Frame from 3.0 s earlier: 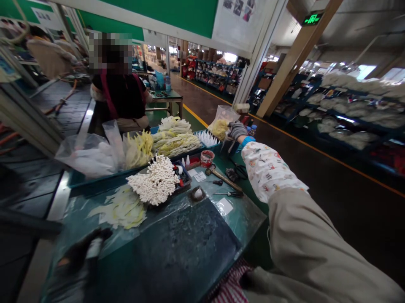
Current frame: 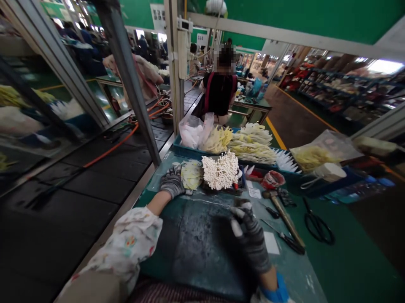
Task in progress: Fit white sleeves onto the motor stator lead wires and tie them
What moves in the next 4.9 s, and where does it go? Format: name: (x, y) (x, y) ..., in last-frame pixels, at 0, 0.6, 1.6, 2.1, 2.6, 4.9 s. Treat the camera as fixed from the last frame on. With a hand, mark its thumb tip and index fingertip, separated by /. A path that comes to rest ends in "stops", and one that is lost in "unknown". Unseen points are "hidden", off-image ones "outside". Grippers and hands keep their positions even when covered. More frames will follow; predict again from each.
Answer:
left hand: (190, 194)/(180, 165) (185, 189)/(182, 165) (189, 185)/(188, 178) (150, 157)/(145, 155) (138, 143)/(129, 142) unknown
right hand: (234, 219)/(230, 210) (230, 224)/(224, 216) (200, 225)/(192, 220) (205, 222)/(199, 220) (208, 222)/(203, 218) (210, 223)/(205, 213)

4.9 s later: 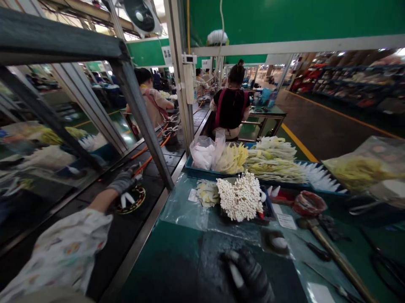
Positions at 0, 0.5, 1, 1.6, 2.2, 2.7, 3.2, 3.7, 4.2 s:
motor stator with orange cable: hidden hidden (176, 234) (191, 244) (202, 244) (215, 267) (220, 267) (215, 265) (215, 257)
right hand: (235, 265)/(227, 252) (234, 275)/(226, 261) (223, 291)/(211, 278) (174, 298)/(170, 250) (201, 286)/(214, 236) outside outside/(266, 283) outside outside

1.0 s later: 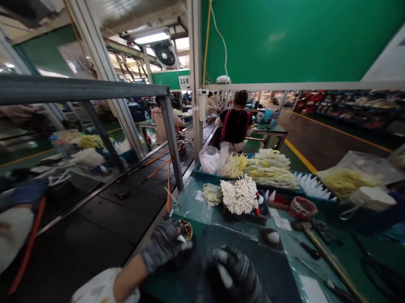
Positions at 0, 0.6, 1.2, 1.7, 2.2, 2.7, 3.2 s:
motor stator with orange cable: (182, 231) (194, 242) (205, 243) (216, 261) (220, 264) (216, 262) (216, 250)
left hand: (188, 237)/(177, 238) (181, 203)/(180, 194) unknown
right hand: (222, 266)/(213, 254) (180, 275)/(180, 234) (203, 267)/(216, 229) outside (265, 286)/(259, 266) outside/(251, 298) (289, 301)/(287, 268)

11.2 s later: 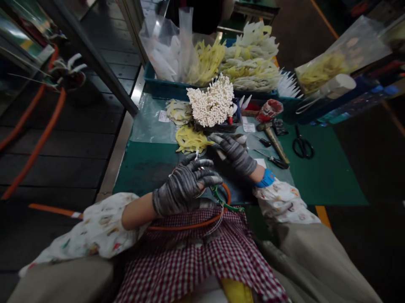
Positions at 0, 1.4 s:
motor stator with orange cable: (197, 187) (188, 182)
left hand: (216, 202)/(220, 183) (185, 148)/(186, 143)
right hand: (218, 151)/(207, 139) (224, 166)/(211, 160)

